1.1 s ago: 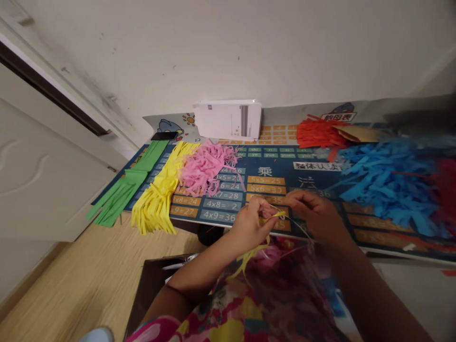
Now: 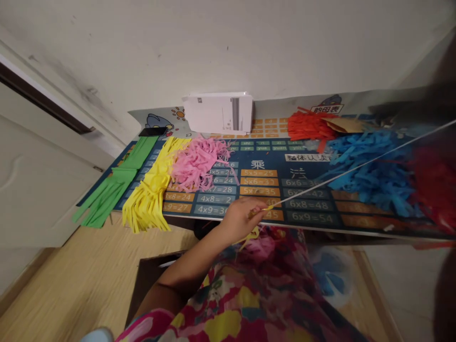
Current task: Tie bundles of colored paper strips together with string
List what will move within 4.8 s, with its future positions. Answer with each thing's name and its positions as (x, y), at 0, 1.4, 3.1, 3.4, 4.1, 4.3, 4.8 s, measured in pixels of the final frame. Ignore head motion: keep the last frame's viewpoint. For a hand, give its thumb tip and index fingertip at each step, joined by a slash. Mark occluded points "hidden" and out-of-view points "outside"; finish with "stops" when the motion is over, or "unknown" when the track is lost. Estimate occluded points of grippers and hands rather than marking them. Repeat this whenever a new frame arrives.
small yellow paper tassel: (252, 233) hidden hidden hidden (239, 237) stops
light green fringed paper sheet: (123, 176) hidden (122, 168) (90, 155) (71, 40) (91, 64) (224, 142)

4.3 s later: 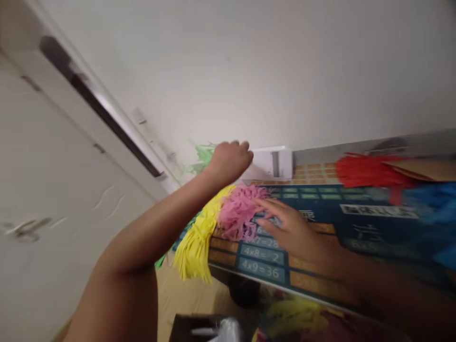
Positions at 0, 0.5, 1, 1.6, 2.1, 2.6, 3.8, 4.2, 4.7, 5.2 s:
light green fringed paper sheet: (202, 158) (270, 200) (358, 234) (334, 233) (337, 247) (334, 261) (326, 253) (339, 250) (332, 246) (332, 252)
left hand: (241, 154)/(242, 158) (259, 209)/(268, 201) (335, 249)/(343, 246) (295, 232)/(303, 225) (334, 277)/(341, 257) (315, 267)/(317, 258) (309, 244)/(304, 242) (325, 263)/(318, 257) (314, 251)/(313, 251) (313, 255)/(317, 257)
right hand: (265, 219)/(255, 203) (256, 214)/(247, 206) (435, 264)/(415, 248) (370, 247)/(358, 243) (355, 266)/(341, 263) (354, 261)/(350, 267) (339, 246)/(346, 251) (360, 248)/(352, 242) (358, 248)/(344, 242) (354, 255)/(353, 261)

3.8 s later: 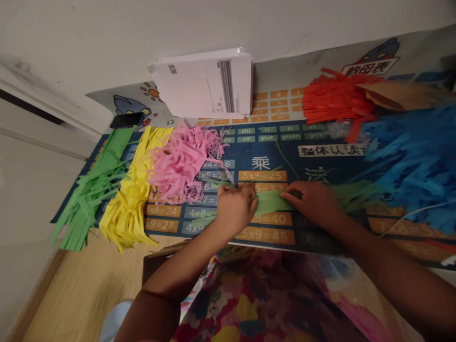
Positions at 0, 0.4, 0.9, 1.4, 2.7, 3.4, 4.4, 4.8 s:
light green fringed paper sheet: (269, 201) (281, 201) (275, 197) (274, 202) (272, 199) (268, 198) (270, 197) (273, 197)
left hand: (254, 197)/(250, 195) (266, 216)/(261, 209) (257, 205)/(257, 204) (257, 209)/(260, 209) (258, 206)/(259, 206) (254, 201)/(254, 204) (251, 195)/(251, 194) (263, 203)/(260, 199)
right hand: (281, 193)/(287, 195) (301, 197)/(295, 191) (298, 195)/(288, 191) (293, 203)/(291, 206) (287, 199)/(288, 201) (284, 198)/(284, 202) (291, 193)/(293, 195) (286, 191)/(288, 194)

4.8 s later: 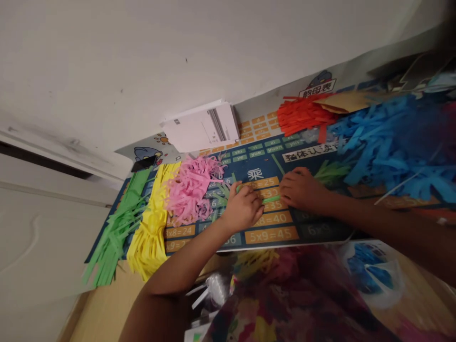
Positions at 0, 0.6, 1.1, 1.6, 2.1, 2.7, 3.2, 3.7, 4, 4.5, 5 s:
light green fringed paper sheet: (271, 199) (265, 199) (270, 199) (270, 199) (273, 193) (295, 259) (280, 251) (250, 232) (267, 245) (260, 255) (247, 209)
left hand: (263, 206)/(261, 204) (260, 202)/(260, 203) (257, 205)/(255, 206) (257, 203)/(260, 202) (272, 199)/(269, 201) (274, 233)/(278, 233) (280, 231)/(282, 229) (238, 202)/(241, 211) (252, 206)/(254, 214) (262, 209)/(264, 214) (261, 169)/(264, 171)
right hand: (280, 192)/(283, 195) (273, 195)/(277, 198) (285, 193)/(289, 195) (284, 193)/(283, 194) (277, 196)/(282, 201) (279, 241)/(283, 237) (282, 230)/(289, 223) (310, 154)/(307, 154) (300, 138)/(301, 139) (303, 144)/(301, 146) (298, 171)/(295, 169)

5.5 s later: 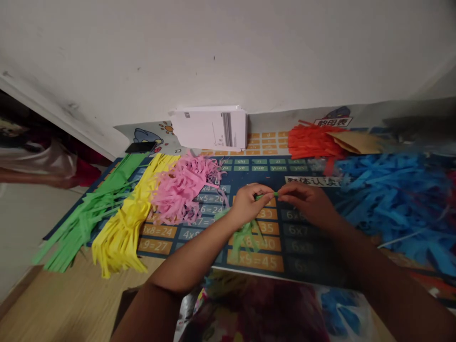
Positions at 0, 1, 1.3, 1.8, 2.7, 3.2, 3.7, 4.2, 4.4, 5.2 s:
white string: (406, 237) (406, 237) (406, 237) (406, 237) (406, 237) (406, 237) (406, 237) (400, 231) (399, 234) (318, 256)
light green fringed paper sheet: (246, 230) (250, 227) (246, 236) (248, 237) (279, 244) (228, 225) (252, 232) (247, 234) (250, 252) (257, 301)
left hand: (272, 193)/(274, 195) (276, 200)/(273, 196) (278, 204)/(276, 202) (268, 238)/(271, 230) (277, 245)/(281, 248) (283, 241)/(286, 243) (283, 244)/(282, 245) (286, 255)/(278, 254) (286, 263)/(282, 266) (297, 274)/(290, 277)
right hand: (280, 196)/(278, 196) (283, 199)/(278, 193) (280, 203)/(275, 198) (274, 231)/(272, 232) (290, 242)/(286, 244) (295, 238)/(291, 240) (413, 186)/(403, 184) outside outside (341, 226)/(329, 226)

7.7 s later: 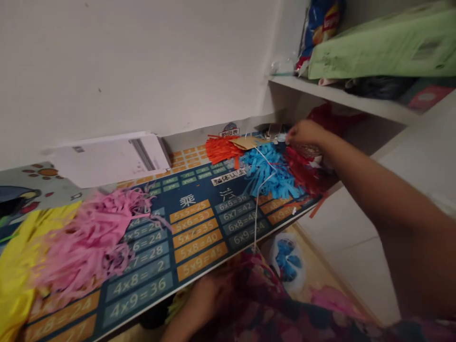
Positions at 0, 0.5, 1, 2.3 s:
red-orange fringed paper sheet: (306, 175) (307, 169) (178, 246) (112, 226)
right hand: (283, 133)/(291, 140) (314, 159)/(315, 161) (207, 206)/(202, 212) (86, 264)/(87, 253)

